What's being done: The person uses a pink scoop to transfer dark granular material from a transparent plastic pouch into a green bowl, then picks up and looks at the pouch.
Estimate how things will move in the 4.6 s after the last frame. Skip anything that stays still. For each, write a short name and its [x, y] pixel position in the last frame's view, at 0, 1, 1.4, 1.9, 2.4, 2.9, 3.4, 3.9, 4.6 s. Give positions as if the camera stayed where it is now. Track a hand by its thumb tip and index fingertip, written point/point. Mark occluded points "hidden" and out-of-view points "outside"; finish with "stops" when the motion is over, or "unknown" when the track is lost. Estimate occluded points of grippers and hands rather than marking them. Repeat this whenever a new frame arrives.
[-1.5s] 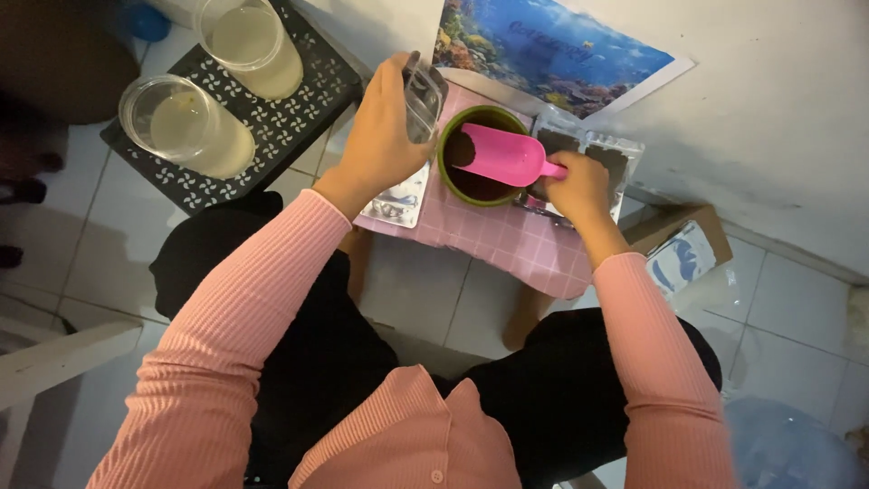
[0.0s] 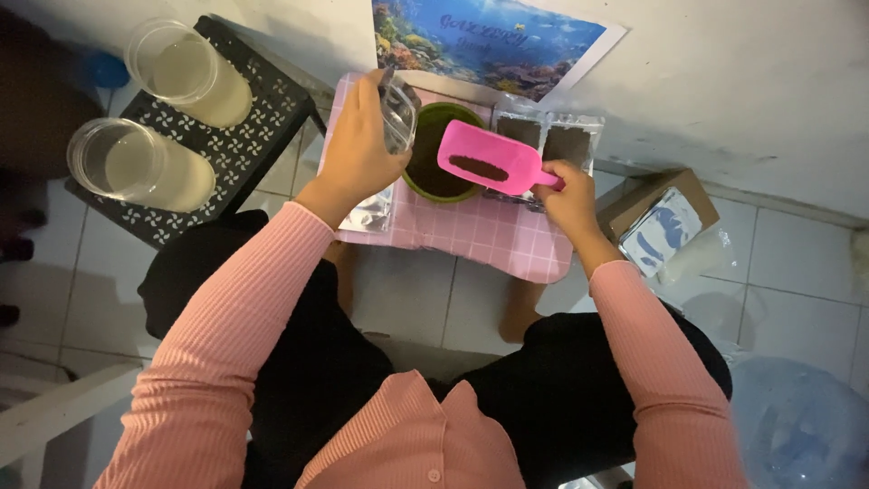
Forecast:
pink plastic scoop: [494, 159] [535, 105] [534, 97] [524, 106] [525, 107] [523, 110] [519, 112] [519, 115] [543, 97]
transparent plastic pouch: [396, 113] [403, 118] [427, 117] [434, 121] [435, 123] [436, 124] [433, 126] [432, 126] [421, 111]
left hand: [408, 142]/[387, 73] [412, 151]/[394, 81] [444, 156]/[421, 84] [459, 154]/[432, 85] [454, 157]/[430, 85] [450, 158]/[430, 87] [448, 159]/[432, 87] [447, 159]/[431, 87] [433, 150]/[415, 76]
right hand: [535, 190]/[537, 173] [584, 149]/[592, 122] [593, 113]/[600, 104] [589, 120]/[594, 110] [590, 120]/[593, 110] [594, 119]/[593, 113] [597, 121]/[591, 111] [598, 119]/[590, 111] [605, 124]/[606, 102]

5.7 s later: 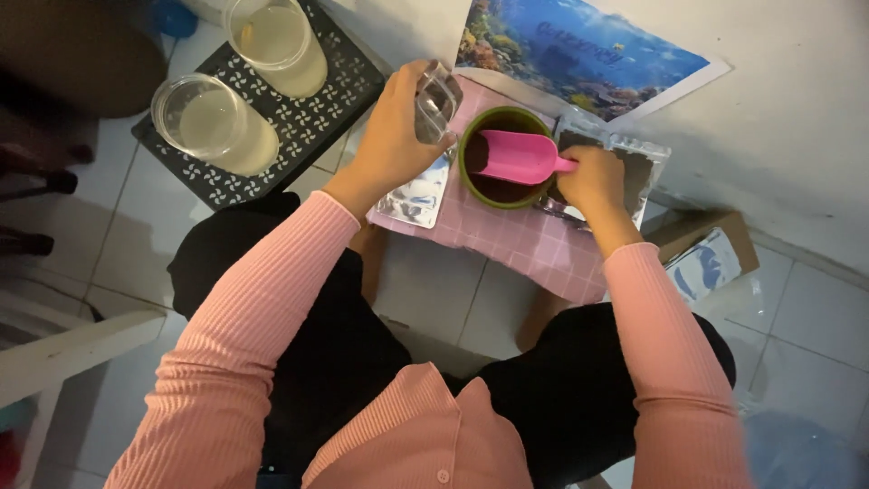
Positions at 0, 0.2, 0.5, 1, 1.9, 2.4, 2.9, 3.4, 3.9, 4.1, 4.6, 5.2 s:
pink plastic scoop: [521, 158] [526, 157] [535, 156] [548, 159] [546, 158] [598, 115] [590, 115] [600, 120] [603, 122] [601, 124] [599, 125] [546, 139]
transparent plastic pouch: [436, 102] [438, 101] [443, 102] [454, 103] [459, 109] [472, 116] [485, 121] [491, 119] [493, 121] [490, 120] [490, 123] [460, 85]
left hand: [448, 139]/[432, 65] [452, 137]/[435, 66] [451, 135]/[441, 62] [459, 137]/[450, 65] [462, 144]/[458, 72] [470, 149]/[469, 80] [500, 139]/[493, 75] [500, 142]/[497, 77] [491, 141]/[498, 80] [493, 141]/[499, 82] [485, 145]/[497, 85] [482, 116]/[453, 55]
right hand: [570, 176]/[563, 161] [573, 180]/[569, 163] [584, 187]/[581, 170] [586, 199]/[589, 182] [582, 195]/[590, 176] [651, 148]/[662, 130] [660, 132]/[665, 122] [672, 143]/[675, 128] [677, 141]/[677, 131] [680, 137]/[677, 130] [678, 137]/[669, 131] [599, 162]/[595, 153]

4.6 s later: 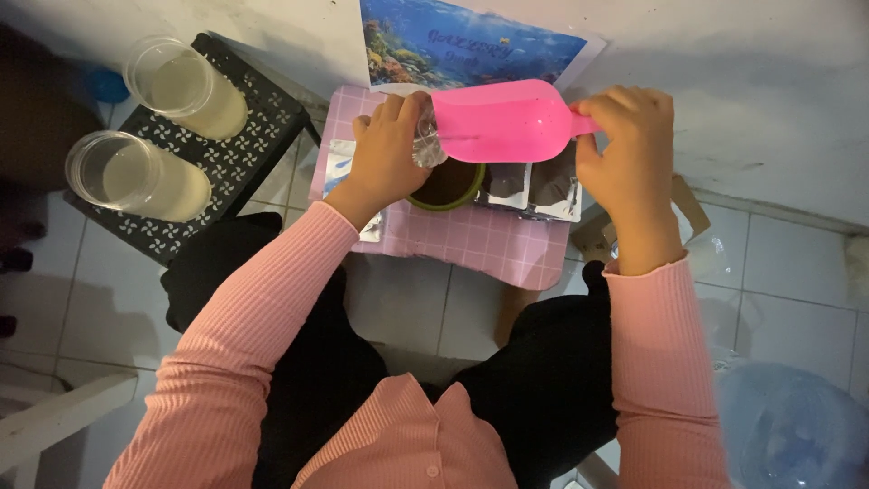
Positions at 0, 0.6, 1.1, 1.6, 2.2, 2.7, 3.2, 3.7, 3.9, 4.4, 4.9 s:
pink plastic scoop: [508, 121] [479, 142] [452, 169] stops
transparent plastic pouch: [426, 134] [391, 105] [393, 101] [468, 69] [490, 62] [484, 60] [473, 56] [457, 56] [453, 55] [445, 63] [448, 62]
left hand: [426, 156]/[425, 100] [417, 129]/[379, 79] [428, 109]/[373, 65] [442, 113]/[431, 86] [441, 118]/[444, 94] [436, 112]/[437, 103] [421, 101]/[435, 83] [410, 98]/[420, 95] [408, 101]/[414, 93] [402, 103]/[413, 94] [404, 109]/[412, 98]
right hand: [586, 122]/[574, 118] [535, 156]/[530, 149] [453, 153]/[449, 119] [472, 144]/[471, 119] [470, 136]/[484, 117] [488, 116]/[490, 112] [483, 132]/[504, 89] [464, 153]/[512, 92] [461, 158]/[507, 92] [457, 163]/[509, 96] [453, 169]/[503, 100]

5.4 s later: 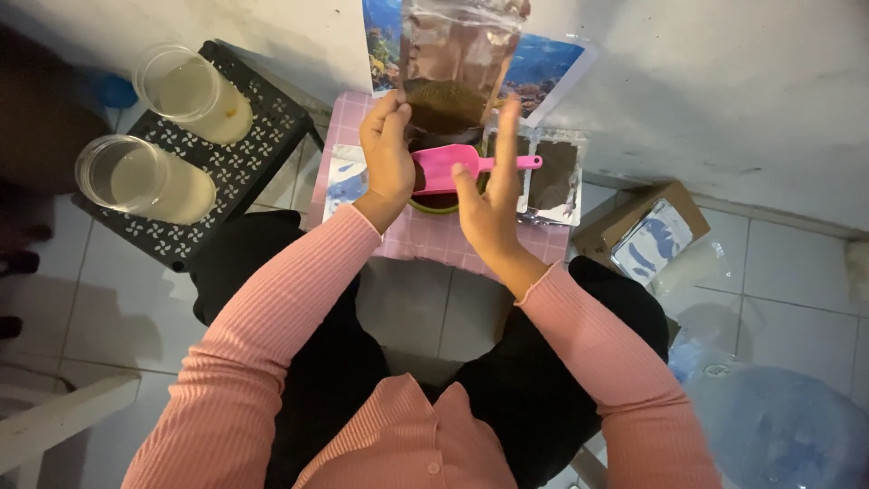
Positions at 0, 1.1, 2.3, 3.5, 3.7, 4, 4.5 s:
pink plastic scoop: [452, 168] [452, 168] [458, 169] [477, 172] [478, 171] [488, 144] [489, 127]
transparent plastic pouch: [456, 65] [429, 94] [360, 106] [377, 118] [378, 120] [388, 132] [406, 145]
left hand: [404, 113]/[417, 110] [457, 120]/[390, 46] [378, 141]/[339, 62] [392, 146]/[362, 75] [396, 146]/[366, 81] [396, 149]/[381, 102] [416, 171]/[404, 110]
right hand: [458, 173]/[501, 104] [456, 156]/[460, 163] [506, 187]/[499, 166] [520, 197]/[522, 180] [522, 197]/[522, 178] [537, 176]/[540, 153] [551, 144]/[550, 128]

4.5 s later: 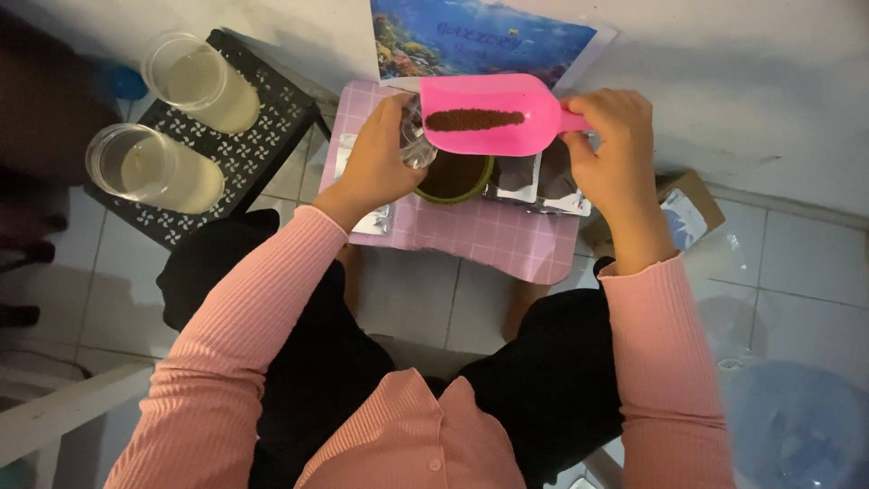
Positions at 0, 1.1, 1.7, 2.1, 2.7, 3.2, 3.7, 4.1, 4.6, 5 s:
pink plastic scoop: [497, 115] [503, 121] [498, 126] [503, 123] [504, 121] [503, 139] [476, 155] [480, 160] [496, 151] [496, 158]
transparent plastic pouch: [414, 134] [422, 134] [421, 136] [426, 135] [420, 133] [399, 121] [390, 121] [392, 115] [395, 115] [401, 118]
left hand: [424, 161]/[413, 99] [438, 151]/[425, 99] [429, 168]/[423, 103] [426, 165]/[422, 102] [425, 164]/[416, 99] [411, 148]/[384, 92] [400, 149]/[372, 89] [404, 147]/[371, 81] [405, 145]/[375, 82] [409, 145]/[381, 85]
right hand: [564, 132]/[563, 116] [575, 135]/[572, 118] [568, 131]/[566, 119] [568, 132]/[567, 121] [569, 134]/[570, 120] [556, 150]/[545, 132] [516, 164]/[510, 153] [529, 178]/[521, 160] [534, 191]/[540, 179] [534, 195]/[540, 184]

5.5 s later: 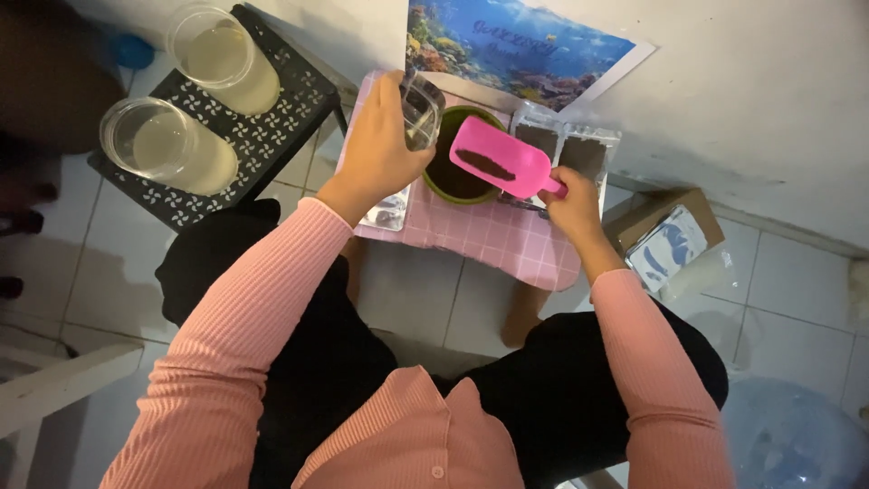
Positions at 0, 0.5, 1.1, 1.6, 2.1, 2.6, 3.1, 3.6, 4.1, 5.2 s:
pink plastic scoop: [504, 158] [547, 113] [530, 121] [532, 123] [532, 124] [535, 125] [534, 126] stops
transparent plastic pouch: [421, 110] [428, 123] [444, 131] stops
left hand: [428, 141]/[404, 74] [426, 156]/[417, 90] [448, 163]/[442, 95] [447, 159]/[443, 96] [446, 163]/[442, 95] [444, 164]/[440, 99] stops
right hand: [544, 194]/[548, 181] [589, 157]/[599, 135] [591, 134]/[593, 131] [594, 140]/[595, 133] [593, 141]/[595, 132] [597, 141]/[597, 134] stops

